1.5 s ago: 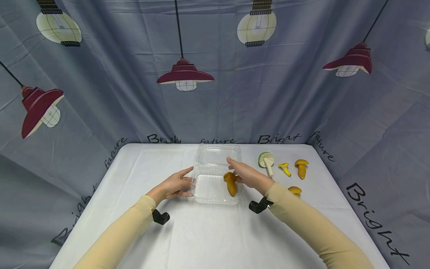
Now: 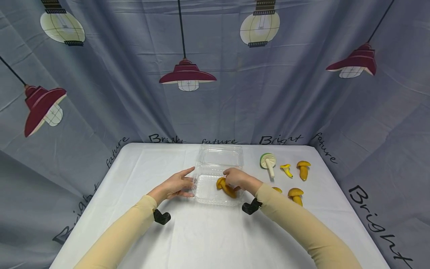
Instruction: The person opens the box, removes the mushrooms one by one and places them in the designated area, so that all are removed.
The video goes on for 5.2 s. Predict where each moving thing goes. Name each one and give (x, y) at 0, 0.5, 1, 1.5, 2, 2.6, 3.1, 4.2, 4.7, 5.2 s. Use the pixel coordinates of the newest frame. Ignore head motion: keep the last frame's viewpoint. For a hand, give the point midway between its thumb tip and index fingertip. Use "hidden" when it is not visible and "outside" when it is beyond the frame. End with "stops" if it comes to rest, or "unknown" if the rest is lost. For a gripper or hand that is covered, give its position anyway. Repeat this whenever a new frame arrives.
orange-yellow mushroom: (226, 188) (225, 188) (224, 192) (223, 193) (221, 194) (221, 194) (220, 194) (230, 171) (249, 163) (264, 160)
right hand: (230, 180) (226, 184) (224, 187) (223, 191) (223, 194) (222, 195) (222, 195) (232, 169) (252, 160) (268, 157)

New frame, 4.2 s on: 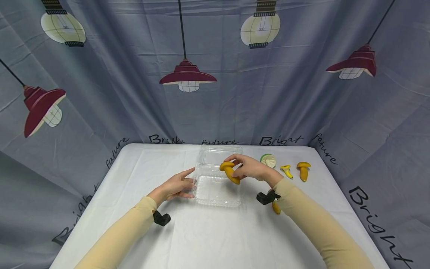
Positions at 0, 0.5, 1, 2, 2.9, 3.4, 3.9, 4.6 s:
orange-yellow mushroom: (230, 172) (250, 164) (264, 161) (302, 166) (314, 183) (316, 191) (315, 196) (314, 197)
right hand: (232, 169) (253, 161) (268, 158) (307, 162) (319, 180) (322, 188) (321, 192) (320, 193)

